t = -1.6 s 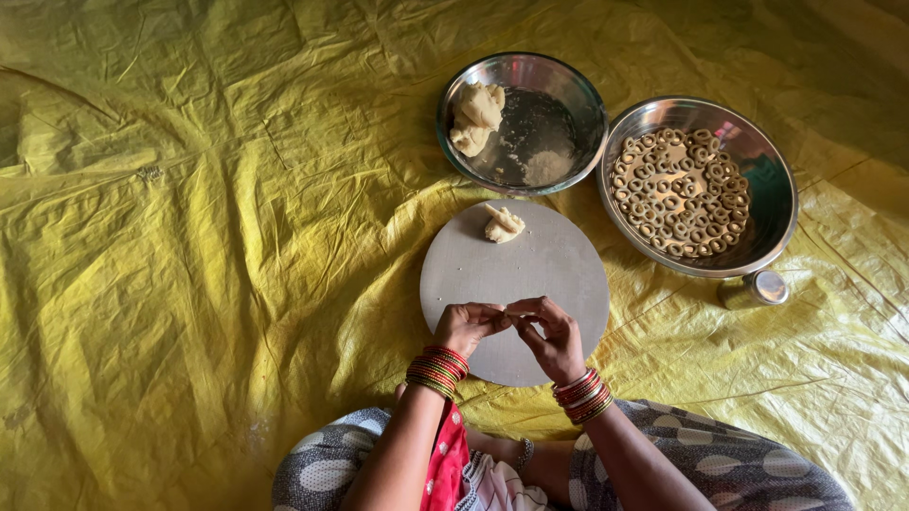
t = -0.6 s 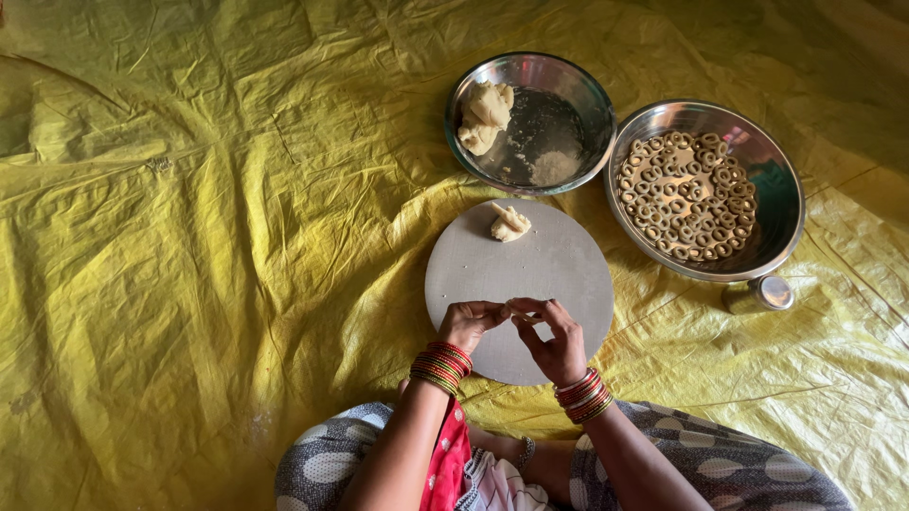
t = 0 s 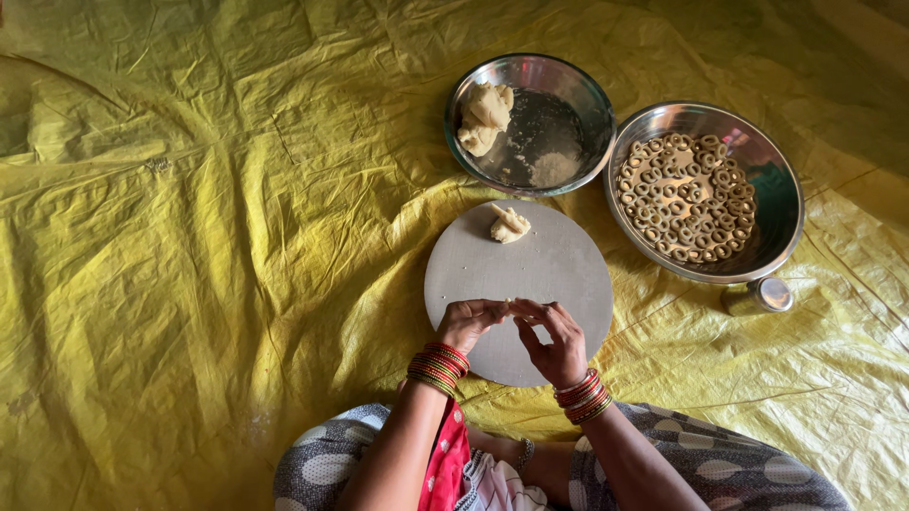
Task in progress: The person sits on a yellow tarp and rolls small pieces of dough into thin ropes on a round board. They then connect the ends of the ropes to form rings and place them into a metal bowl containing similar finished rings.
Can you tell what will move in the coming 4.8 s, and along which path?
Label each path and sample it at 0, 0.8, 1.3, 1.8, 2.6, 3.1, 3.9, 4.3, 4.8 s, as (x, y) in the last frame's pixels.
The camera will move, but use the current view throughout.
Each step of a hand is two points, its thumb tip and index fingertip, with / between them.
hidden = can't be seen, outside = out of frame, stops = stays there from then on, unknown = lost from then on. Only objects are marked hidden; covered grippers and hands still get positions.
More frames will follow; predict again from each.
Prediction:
right hand: (519, 322)/(518, 299) (513, 326)/(511, 311) (539, 308)/(538, 293) (522, 317)/(510, 295) (522, 316)/(509, 306) (525, 310)/(517, 302) (523, 319)/(518, 310) (657, 198)/(687, 179) (592, 267)/(601, 244)

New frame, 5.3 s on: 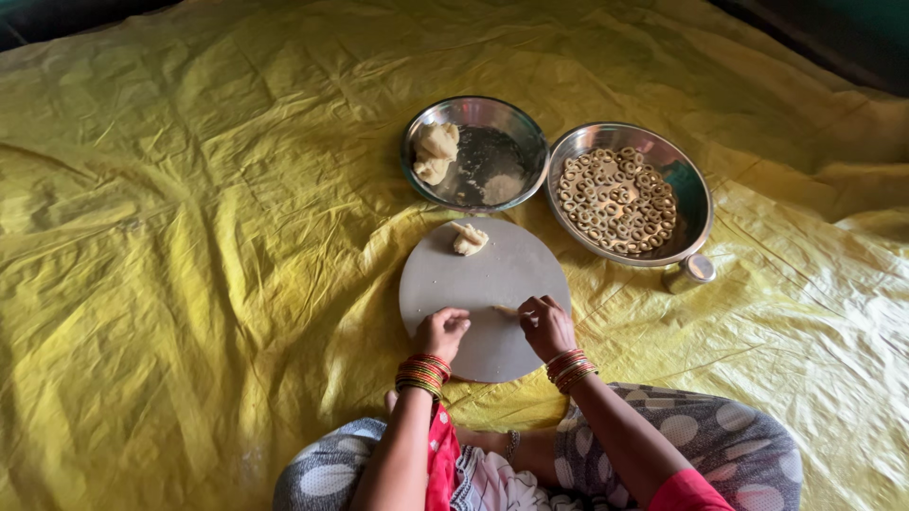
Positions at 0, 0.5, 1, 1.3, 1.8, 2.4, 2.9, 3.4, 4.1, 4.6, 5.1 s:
short dough strip curled into a ring: (508, 311) (497, 315) (487, 303) (487, 306) (489, 304) (486, 304) (480, 306) stops
left hand: (468, 322)/(465, 315) (478, 327)/(483, 321) (478, 311)/(478, 303) (486, 315)/(483, 295) (487, 315)/(485, 288) (476, 317)/(486, 291) (480, 317)/(476, 288) (478, 318)/(473, 294) (474, 317)/(472, 302) (474, 317)/(473, 304) (473, 316)/(465, 295)
right hand: (526, 316)/(524, 312) (509, 318)/(506, 308) (497, 312)/(499, 299) (495, 314)/(497, 306) (497, 313)/(497, 305) (502, 312)/(495, 298) (504, 312)/(495, 299) (491, 312)/(482, 308) stops

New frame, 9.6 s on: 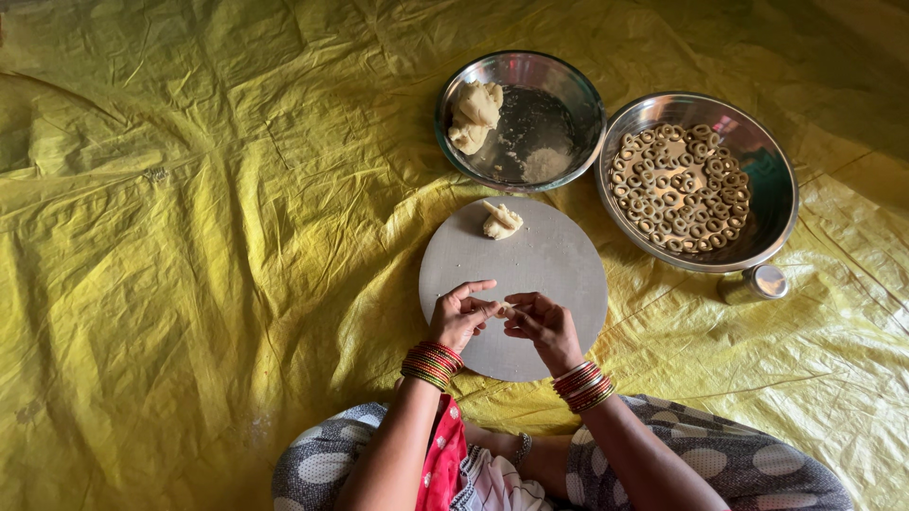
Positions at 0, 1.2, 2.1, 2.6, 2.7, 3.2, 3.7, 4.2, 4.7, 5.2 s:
short dough strip curled into a ring: (507, 309) (499, 311) (543, 279) hidden hidden hidden hidden hidden hidden hidden
dough piece rolled into a rope: hidden hidden hidden hidden hidden (514, 214) (520, 326) hidden hidden hidden
left hand: (498, 306)/(494, 287) (497, 303)/(492, 285) (490, 288)/(487, 279) (487, 286)/(481, 277) (483, 282)/(478, 272) (476, 279)/(472, 268) (460, 268)/(454, 254) (430, 259)/(421, 243) (432, 260)/(417, 244) (443, 260)/(425, 245)
right hand: (515, 311)/(509, 301) (512, 315)/(508, 308) (559, 286)/(554, 276) (707, 151)/(713, 138) (666, 178)/(671, 163) (509, 215)/(510, 202) (544, 341)/(534, 312) (476, 357)/(505, 297) (484, 347)/(508, 295) (479, 359)/(502, 302)

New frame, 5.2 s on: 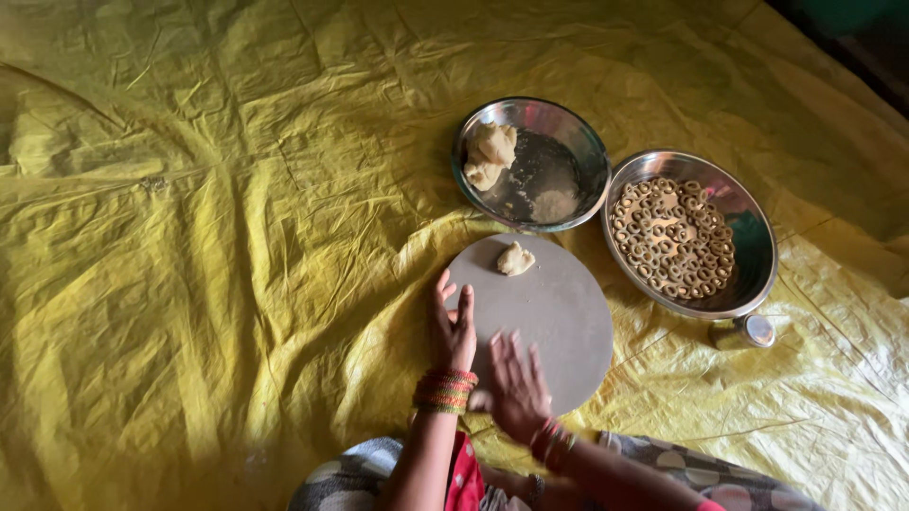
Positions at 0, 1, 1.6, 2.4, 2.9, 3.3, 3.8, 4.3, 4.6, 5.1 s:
left hand: (466, 288)/(443, 271) (467, 298)/(448, 281) (470, 299)/(453, 276) (358, 476)/(375, 438) (486, 349)/(472, 331) (474, 334)/(455, 316) (468, 338)/(449, 323) (474, 336)/(447, 319) stops
right hand: (481, 387)/(508, 331) (467, 376)/(495, 324) (463, 375)/(490, 323) (524, 370)/(550, 371) (497, 342)/(521, 295) (487, 348)/(521, 296) (474, 367)/(492, 316) (474, 368)/(496, 316) (501, 339)/(530, 297) (502, 347)/(527, 302)

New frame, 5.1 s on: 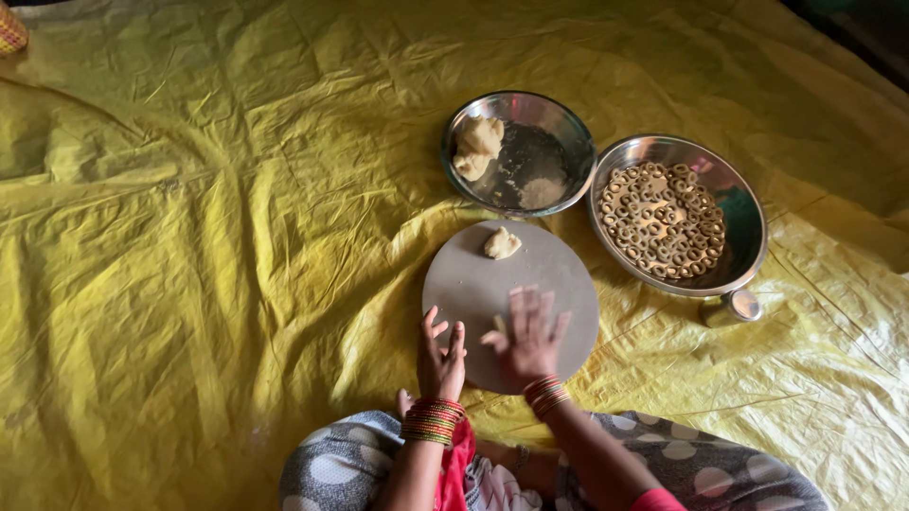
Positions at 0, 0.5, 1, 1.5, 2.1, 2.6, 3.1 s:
right hand: (489, 339)/(512, 295) (496, 327)/(528, 288) (531, 289)/(567, 259) (456, 312)/(474, 264) (463, 309)/(477, 260) (513, 286)/(541, 247) (510, 289)/(541, 252)

